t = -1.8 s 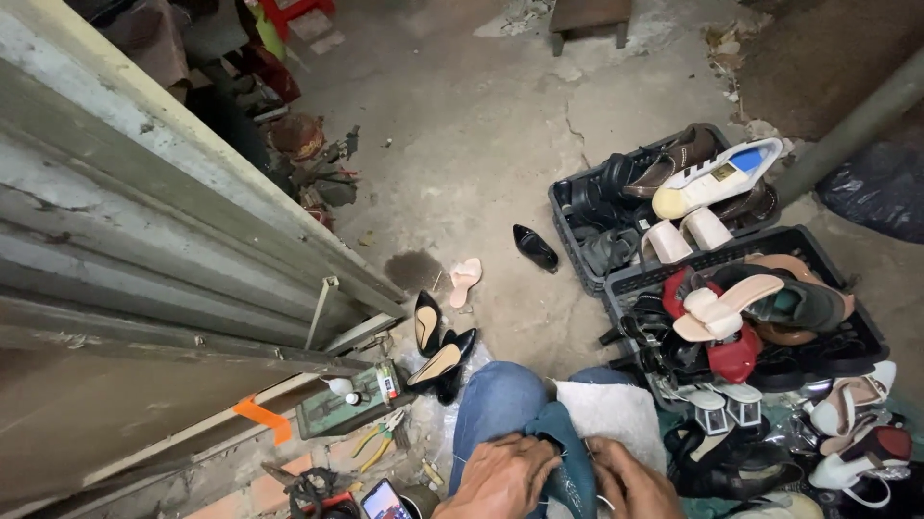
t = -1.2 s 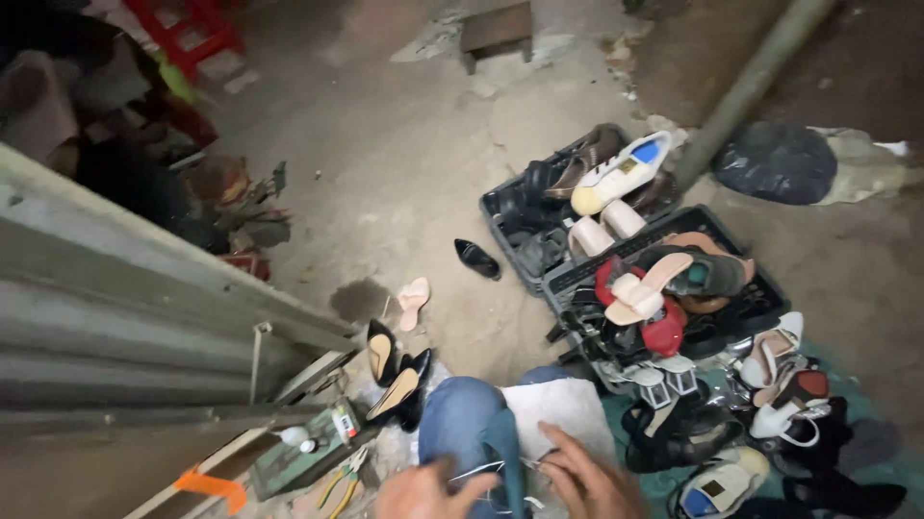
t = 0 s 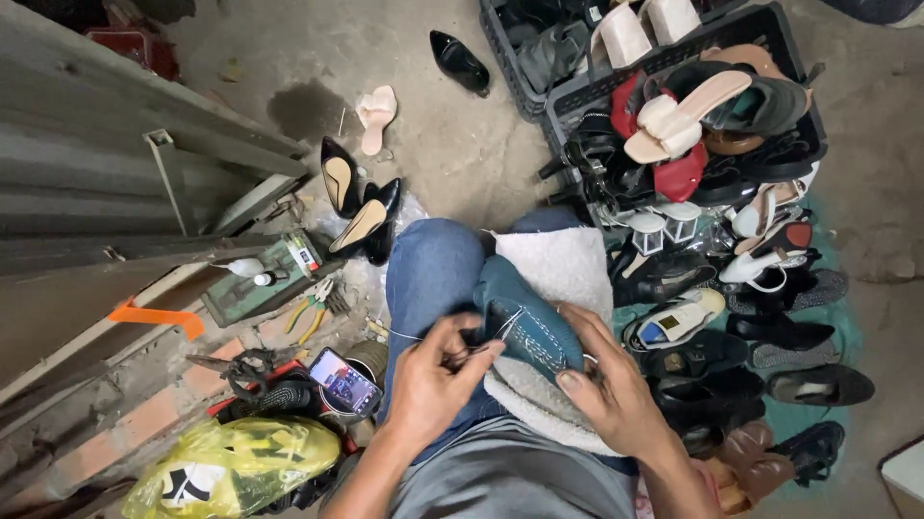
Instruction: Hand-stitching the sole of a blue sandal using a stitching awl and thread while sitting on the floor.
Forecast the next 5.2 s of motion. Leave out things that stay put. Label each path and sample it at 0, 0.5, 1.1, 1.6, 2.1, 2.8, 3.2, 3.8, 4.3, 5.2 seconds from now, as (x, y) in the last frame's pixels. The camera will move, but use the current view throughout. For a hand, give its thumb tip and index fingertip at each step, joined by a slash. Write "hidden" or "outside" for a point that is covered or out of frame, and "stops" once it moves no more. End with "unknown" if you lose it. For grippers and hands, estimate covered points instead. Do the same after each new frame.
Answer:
blue sandal: (527, 323) (530, 315) (533, 319) (534, 319) (536, 318) (536, 316) (539, 318) (538, 321) (545, 327) (551, 315)
stitching awl: (465, 353) (490, 357) (490, 353) (505, 355) (489, 357) (489, 338) (496, 357) (223, 375) (521, 397) (550, 386)
white thread: (505, 329) (506, 322) (515, 320) (512, 319) (511, 320) (514, 316) (519, 321) (409, 331) (531, 339) (430, 348)
left hand: (494, 353)/(478, 323) (510, 350)/(493, 336) (503, 343)/(504, 337) (509, 336)/(495, 343) (503, 346)/(505, 333) (505, 325)/(500, 326) (510, 359)/(517, 343) (218, 387)/(195, 356) (511, 388)/(523, 342) (531, 382)/(547, 331)
right hand: (562, 376)/(553, 318) (569, 375)/(556, 341) (571, 381)/(560, 340) (572, 384)/(571, 363) (579, 372)/(573, 356) (575, 374)/(569, 356) (578, 374)/(574, 356) (586, 383)/(572, 348) (674, 307)/(685, 328) (603, 381)/(595, 345)

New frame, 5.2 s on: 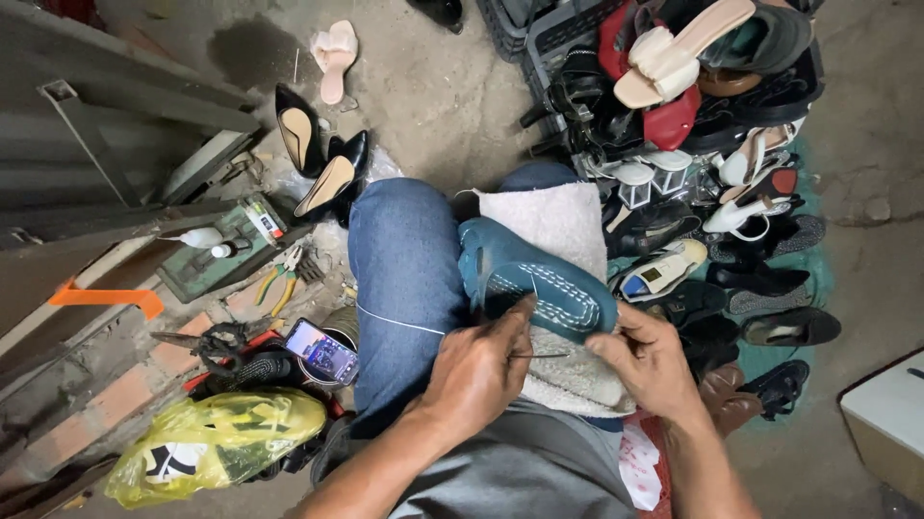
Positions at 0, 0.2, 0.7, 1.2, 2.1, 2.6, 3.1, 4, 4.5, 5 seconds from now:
blue sandal: (534, 281) (541, 275) (544, 273) (544, 271) (535, 283) (530, 282) (492, 293) (514, 290) (478, 302) (493, 299)
stitching awl: (534, 356) (505, 326) (506, 303) (522, 291) (506, 297) (496, 287) (471, 290) (405, 314) (373, 325) (410, 333)
white thread: (404, 323) (411, 321) (415, 319) (415, 318) (519, 300) (518, 307) (486, 305) (374, 313) (437, 309) (463, 301)
left hand: (513, 353)/(531, 299) (489, 350)/(508, 307) (484, 341)/(501, 301) (500, 336)/(519, 289) (475, 323)/(501, 295) (497, 304)/(529, 280) (464, 306)/(467, 310) (482, 313)/(486, 303) (421, 332)/(371, 330) (437, 336)/(420, 355)
right hand: (589, 347)/(580, 310) (601, 311)/(591, 309) (592, 298)/(586, 309) (593, 296)/(588, 314) (558, 330)/(569, 336) (540, 334)/(558, 319) (568, 283)/(564, 269) (567, 324)/(547, 265) (526, 312)/(520, 278) (617, 350)/(602, 360)

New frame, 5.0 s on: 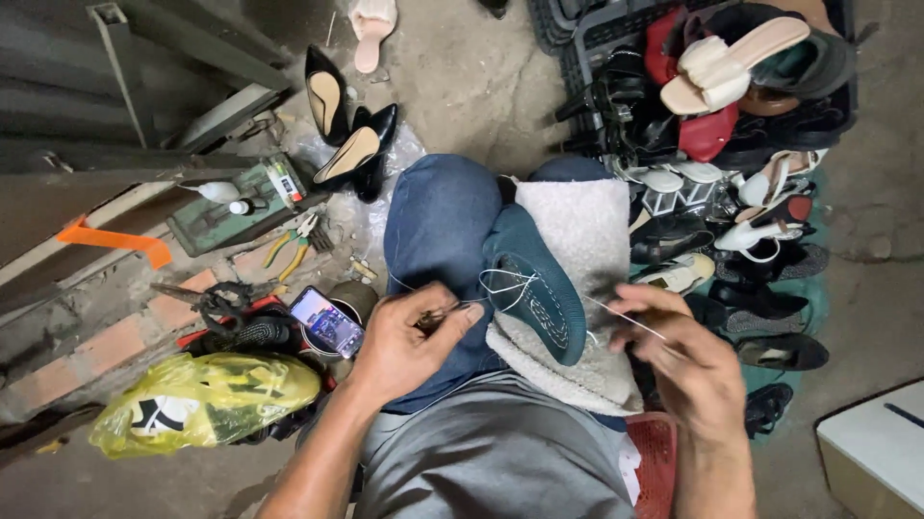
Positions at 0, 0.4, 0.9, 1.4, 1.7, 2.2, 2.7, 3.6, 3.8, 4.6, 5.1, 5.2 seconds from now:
stitching awl: (445, 310) (499, 345) (513, 304) (503, 307) (512, 306) (495, 315) (519, 305) (504, 288) (508, 295) (516, 313) (441, 348) (325, 353)
white thread: (505, 283) (521, 298) (528, 282) (534, 283) (536, 283) (538, 290) (538, 282) (540, 273) (539, 277) (528, 282) (520, 290) (469, 292)
left hand: (472, 315)/(453, 332) (515, 354)/(527, 340) (523, 307)/(527, 296) (522, 295)/(496, 324) (524, 305)/(517, 299) (513, 324)/(523, 322) (532, 306)/(514, 305) (534, 275)/(541, 267) (535, 294)/(540, 284) (511, 296)/(486, 317) (485, 366)/(481, 364) (369, 362)/(375, 348)
right hand: (652, 348)/(637, 356) (542, 371)/(568, 273) (564, 363)/(568, 294) (571, 360)/(574, 296) (570, 362)/(573, 295) (573, 360)/(576, 296) (573, 366)/(579, 301) (573, 370)/(579, 296) (578, 371)/(581, 298) (574, 369)/(580, 295) (570, 374)/(579, 293) (565, 377)/(570, 309)

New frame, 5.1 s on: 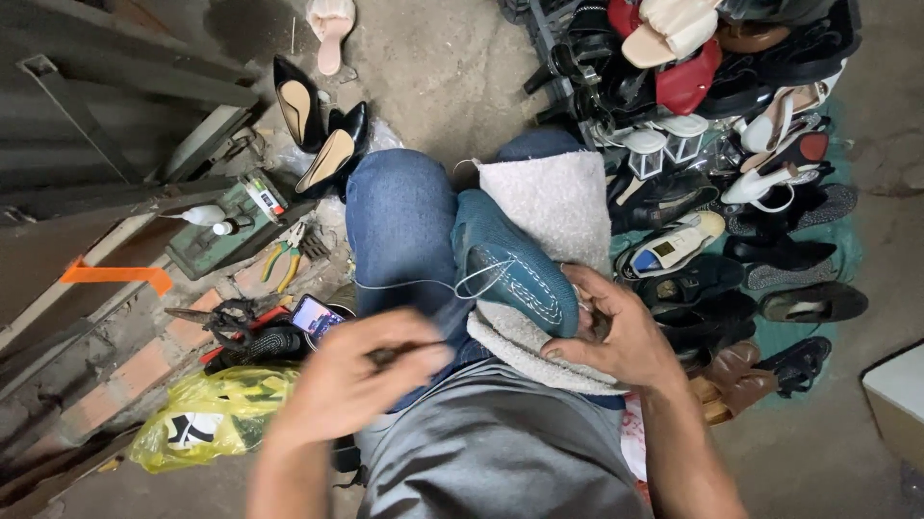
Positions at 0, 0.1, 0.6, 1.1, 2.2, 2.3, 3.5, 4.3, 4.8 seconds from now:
blue sandal: (514, 264) (511, 267) (513, 273) (515, 266) (530, 264) (533, 262) (521, 263) (486, 270) (462, 284)
stitching awl: (397, 350) (284, 366) (232, 325) (473, 323) (539, 328) (550, 327) (526, 271) (482, 286) (453, 293)
white thread: (476, 283) (435, 290) (417, 283) (375, 293) (409, 295) (410, 297) (407, 293) (407, 293) (498, 276)
left hand: (442, 364)/(440, 362) (330, 371)/(337, 357) (243, 307)/(229, 294) (469, 302)/(475, 286) (522, 308)/(546, 270) (525, 307)/(549, 267) (494, 317)/(521, 274) (481, 304)/(507, 293) (440, 317)/(455, 299)
right hand: (548, 360)/(553, 277) (540, 364)/(542, 295) (664, 273)/(679, 268) (522, 289)/(527, 269) (601, 265)/(606, 313) (613, 258)/(616, 311) (570, 281)/(579, 280) (519, 306)/(525, 281) (608, 250)/(631, 237)

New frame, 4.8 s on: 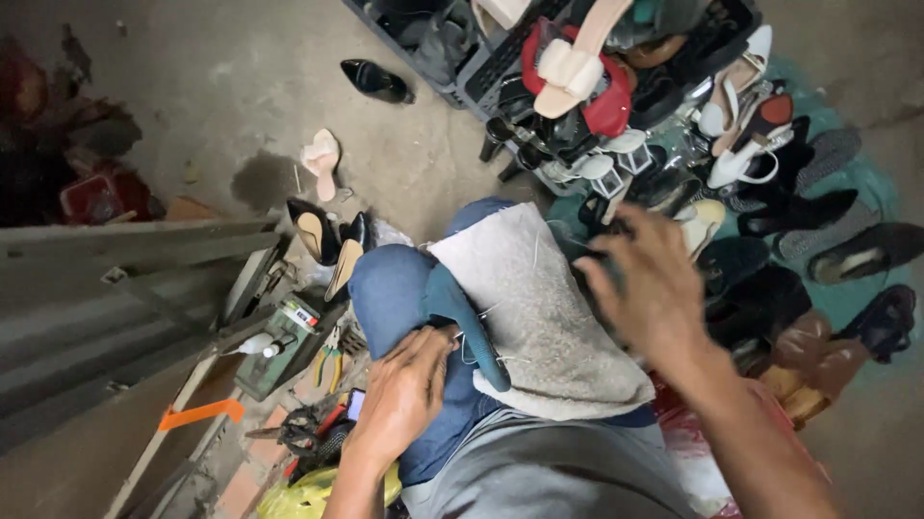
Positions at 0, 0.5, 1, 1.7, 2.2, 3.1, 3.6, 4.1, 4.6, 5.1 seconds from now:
blue sandal: (465, 324) (465, 323) (463, 322) (477, 307) (479, 311) (477, 310) (491, 304) (492, 306) (496, 299) (513, 287)
stitching awl: (450, 336) (451, 339) (441, 339) (405, 367) (443, 375) (232, 423) (346, 401) (502, 372) (502, 363) (525, 345)
white thread: (485, 311) (496, 344) (486, 321) (528, 310) (667, 295) (387, 345) (519, 299) (541, 302) (405, 343) (413, 338)
left hand: (444, 360)/(452, 341) (463, 343)/(455, 340) (456, 341)/(433, 353) (431, 359)/(419, 379) (468, 362)/(465, 376) (252, 430)/(253, 415) (445, 352)/(430, 317) (498, 362)/(492, 383) (496, 356)/(508, 353) (505, 340)/(516, 299)
right hand: (582, 262)/(599, 244) (534, 363)/(524, 362) (502, 331)/(483, 287) (662, 318)/(655, 315) outside/(922, 244) (522, 324)/(505, 297) (630, 276)/(645, 292) (616, 269)/(612, 293) (548, 373)/(546, 296) (579, 319)/(581, 337)

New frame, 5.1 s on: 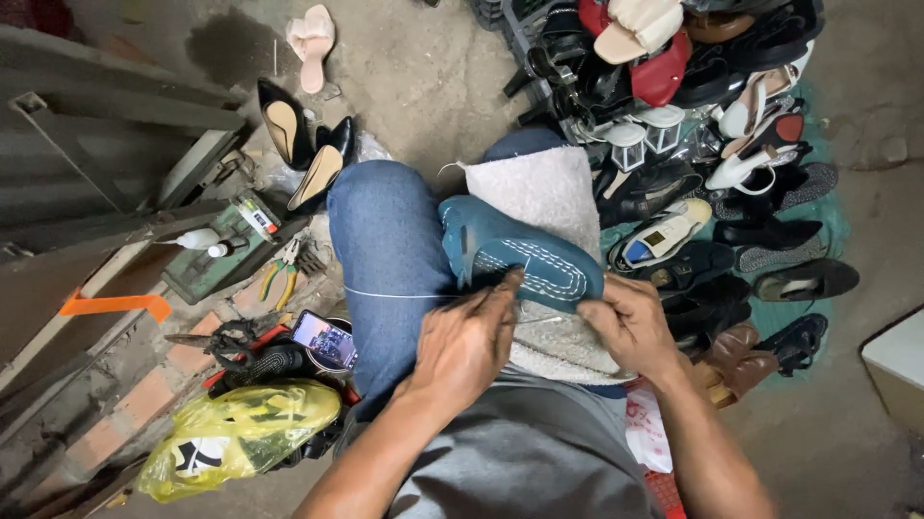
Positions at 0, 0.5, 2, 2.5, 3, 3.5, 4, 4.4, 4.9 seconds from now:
blue sandal: (520, 257) (527, 252) (502, 259) (467, 270) (460, 271) (463, 276) (466, 276) (489, 268) (501, 259)
stitching awl: (525, 320) (522, 272) (500, 278) (450, 292) (454, 288) (454, 293) (391, 330) (399, 314) (456, 315)
white thread: (404, 296) (405, 293) (555, 296) (503, 305) (502, 308) (499, 310) (444, 302) (468, 282) (482, 277)
left hand: (504, 312)/(524, 271) (493, 322)/(514, 280) (476, 302)/(516, 285) (437, 301)/(466, 289) (464, 298)/(458, 285) (466, 305)/(456, 291) (429, 335)/(399, 345) (431, 297)/(426, 300) (477, 292)/(467, 319)
right hand: (583, 302)/(577, 319) (582, 274)/(592, 301) (527, 299)/(539, 288) (610, 243)/(631, 257) (548, 344)/(539, 343) (518, 312)/(504, 267) (540, 323)/(520, 309) (585, 338)/(557, 309) (530, 327)/(548, 304)

